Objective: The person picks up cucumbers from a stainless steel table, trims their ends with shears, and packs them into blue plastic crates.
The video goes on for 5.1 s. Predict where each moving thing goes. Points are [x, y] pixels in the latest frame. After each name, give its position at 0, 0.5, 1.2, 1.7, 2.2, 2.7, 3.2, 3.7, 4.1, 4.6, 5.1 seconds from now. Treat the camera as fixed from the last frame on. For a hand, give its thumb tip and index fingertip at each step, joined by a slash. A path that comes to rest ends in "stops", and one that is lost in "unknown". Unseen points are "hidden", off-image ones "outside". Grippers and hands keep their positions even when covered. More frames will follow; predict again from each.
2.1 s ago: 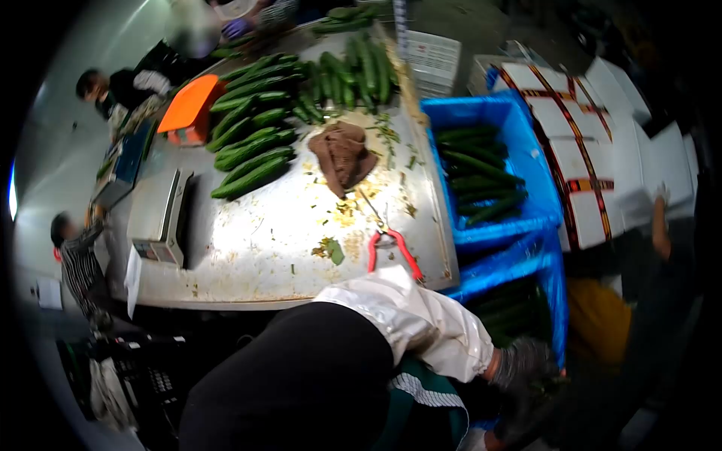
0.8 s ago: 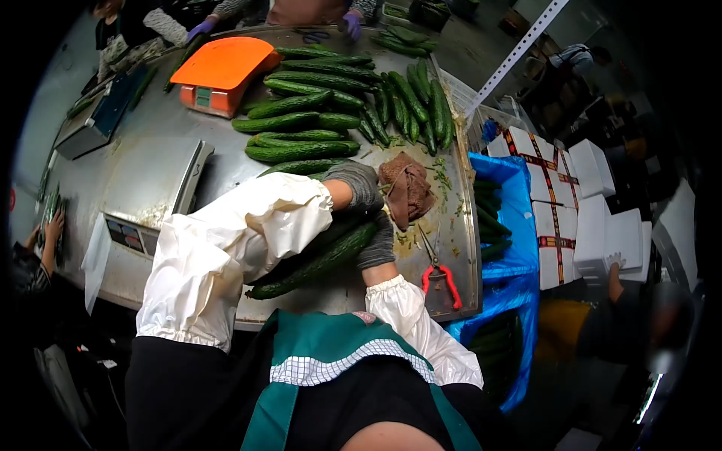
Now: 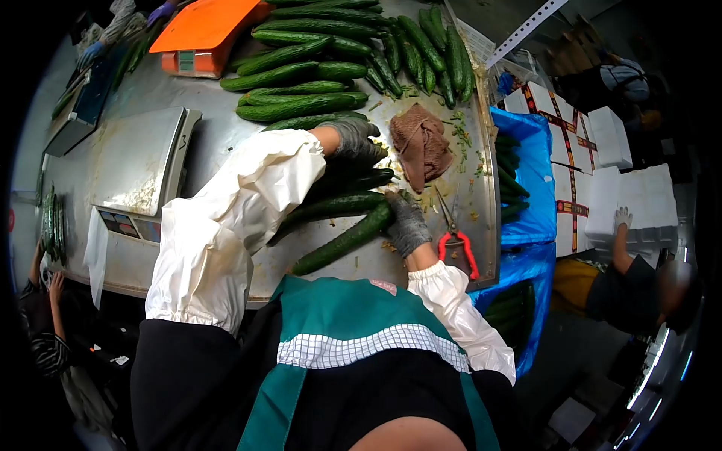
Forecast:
red-handled shears: [452, 231] [449, 224] [452, 235] [460, 233] [411, 220] [398, 205] [401, 200] [406, 210] [406, 207] [407, 188] [416, 187]
bunch of long green cucumbers: [333, 197] [326, 181] [326, 181] [326, 181] [326, 181] [326, 181] [326, 181] [326, 181] [326, 181] [328, 188] [323, 191]
left hand: [384, 156]/[371, 134] [251, 109]/[259, 109] [314, 154]/[311, 134] [349, 153]/[337, 132] [350, 162]/[341, 137] unknown
right hand: [387, 192]/[387, 191] [428, 239]/[449, 223] [432, 267]/[456, 245] [447, 260]/[468, 239] [417, 241]/[411, 226] [400, 223]/[397, 216] [401, 221]/[406, 213] [408, 233]/[414, 219] [408, 227]/[413, 219] [409, 204]/[412, 203] [413, 202]/[413, 203]

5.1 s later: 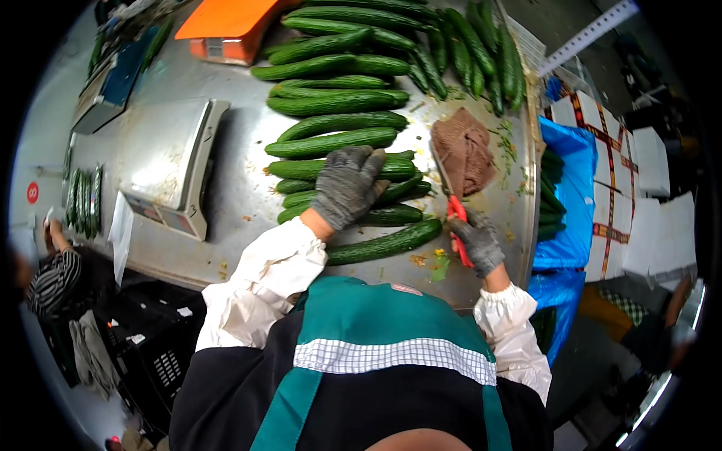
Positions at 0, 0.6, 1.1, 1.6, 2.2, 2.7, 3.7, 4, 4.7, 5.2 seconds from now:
red-handled shears: [453, 202] [463, 226] [468, 242] [471, 250] [477, 254] [506, 276] [454, 257] [451, 247] [454, 243] [472, 272]
left hand: [382, 182]/[382, 151] [258, 153]/[263, 136] [265, 169]/[265, 163] [270, 181]/[268, 178] [275, 188]/[274, 185] [412, 238]/[419, 229] [374, 221]/[383, 193] [376, 225]/[384, 195] [374, 227]/[382, 196] [378, 256]/[381, 236]
right hand: [448, 221]/[448, 220] [460, 249]/[465, 226] [467, 265]/[471, 244] [469, 272]/[471, 253] [468, 275]/[474, 252] [496, 288]/[502, 269] [448, 270]/[440, 266] [445, 263]/[438, 260] [446, 257]/[441, 252] [480, 288]/[474, 291]

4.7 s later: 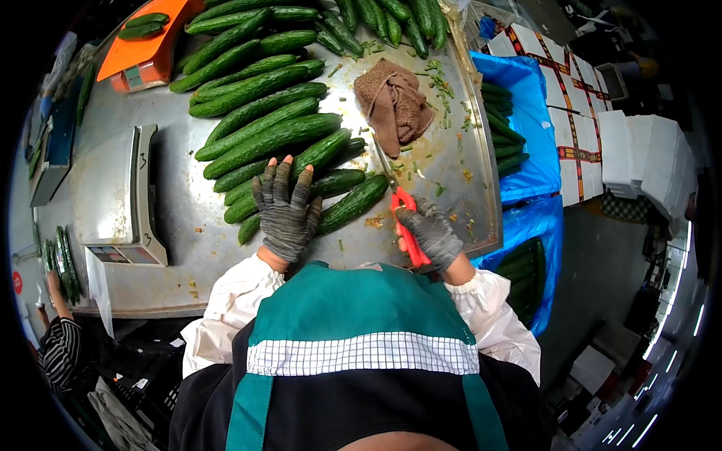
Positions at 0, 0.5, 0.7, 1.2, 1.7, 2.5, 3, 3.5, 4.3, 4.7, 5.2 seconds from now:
red-handled shears: [398, 194] [426, 218] [420, 218] [405, 213] [411, 216] [411, 234] [419, 227] [439, 188] [426, 191] stops
bunch of long green cucumbers: [299, 169] [299, 169] [299, 169] [299, 169] [299, 169] [299, 169] [299, 169] [299, 169] [290, 184] [289, 178] [291, 185]
left hand: [314, 201]/[311, 166] [330, 229]/[326, 208] [318, 219]/[318, 213] [310, 232]/[307, 220] [313, 240]/[307, 218] [313, 240]/[306, 216] [297, 247]/[283, 219] [300, 260]/[288, 241] [282, 229]/[319, 237] [274, 224]/[317, 226] [278, 231]/[308, 221]
right hand: [398, 211]/[392, 208] [439, 234]/[436, 239] [434, 233]/[434, 240] [415, 228]/[417, 235] [417, 235]/[418, 235] [419, 252]/[417, 251] [426, 247]/[426, 240] [431, 210]/[452, 186] [292, 152]/[310, 124] [299, 157]/[306, 119] [265, 174]/[290, 132]

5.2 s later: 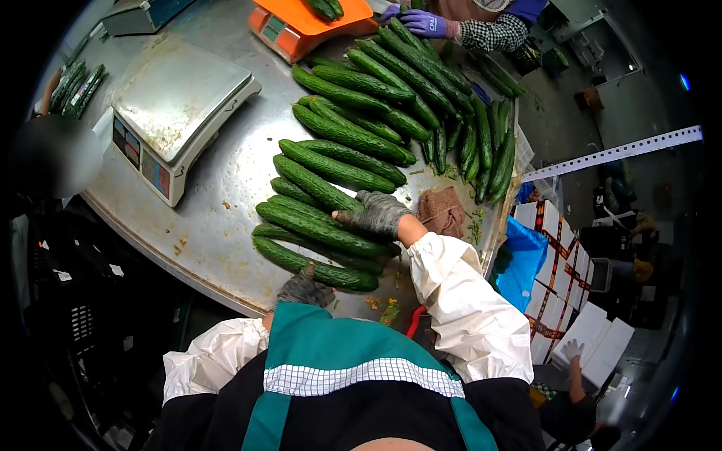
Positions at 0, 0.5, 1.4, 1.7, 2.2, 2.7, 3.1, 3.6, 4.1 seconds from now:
bunch of long green cucumbers: [322, 229] [316, 238] [305, 233] [336, 153] [389, 81] [379, 93] [373, 91] [373, 94] [387, 97]
left hand: [305, 262]/[322, 268] [289, 250]/[307, 248] [308, 292]/[303, 252] [341, 169]/[337, 167] [391, 87]/[385, 93] [364, 88]/[373, 102] [355, 96]/[363, 107] [365, 103]/[352, 95] [277, 106]/[285, 111]
right hand: [333, 215]/[362, 195] [325, 217]/[343, 223] [320, 261]/[328, 221] [362, 178]/[379, 138] [405, 74]/[412, 59] [411, 76]/[425, 60] [419, 75]/[436, 64] [463, 120]/[477, 101] [495, 299]/[494, 294]

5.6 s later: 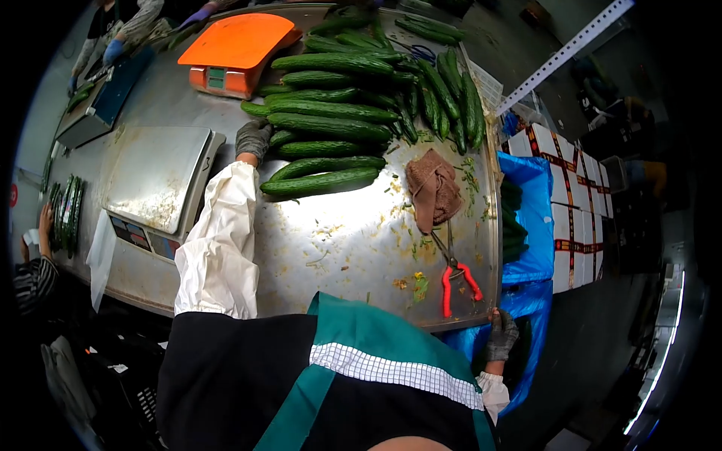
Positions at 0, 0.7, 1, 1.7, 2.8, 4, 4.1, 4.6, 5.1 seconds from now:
left hand: [272, 125]/[270, 122] [368, 171]/[367, 176] [477, 317]/[497, 316] [493, 347]/[492, 341] [479, 354]/[482, 348] [522, 321]/[523, 311] [523, 321]/[524, 311] [517, 316]/[518, 307] [517, 313]/[517, 309]
right hand: [496, 312]/[495, 311] [486, 319]/[486, 315] [505, 327]/[490, 318] [505, 440]/[503, 442] [518, 343]/[517, 350] [519, 338]/[516, 344] [519, 339]/[516, 345] [517, 335]/[513, 336] [526, 342]/[523, 339]

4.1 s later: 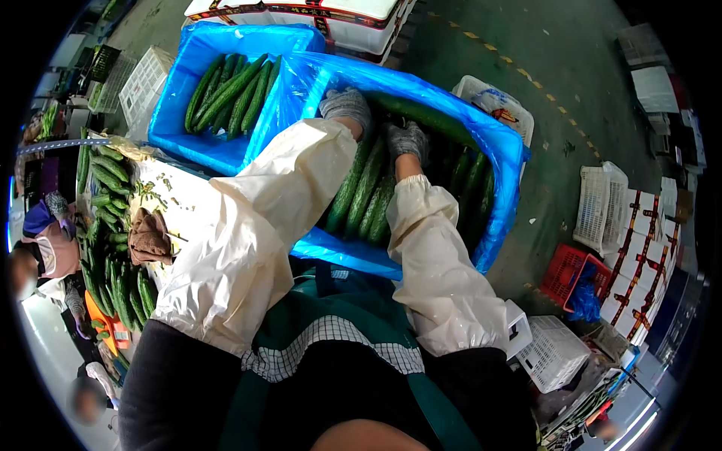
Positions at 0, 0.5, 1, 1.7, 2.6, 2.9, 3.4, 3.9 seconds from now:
bunch of long green cucumbers: [363, 183] [367, 182] [363, 177] [365, 173] [335, 213] [302, 234] [127, 338] [162, 334]
left hand: [359, 105]/[349, 95] [361, 102]/[352, 95] [360, 99]/[361, 92] [362, 110]/[360, 101] [344, 146]/[337, 135] [328, 153]/[320, 136] [60, 278]/[51, 239] [115, 295]/[114, 285]
right hand: [385, 122]/[407, 120] [382, 119]/[393, 118] [391, 117]/[392, 114] [384, 126]/[375, 113] [342, 193]/[353, 172] [334, 208]/[348, 176] [124, 285]/[95, 230] [122, 311]/[122, 301]

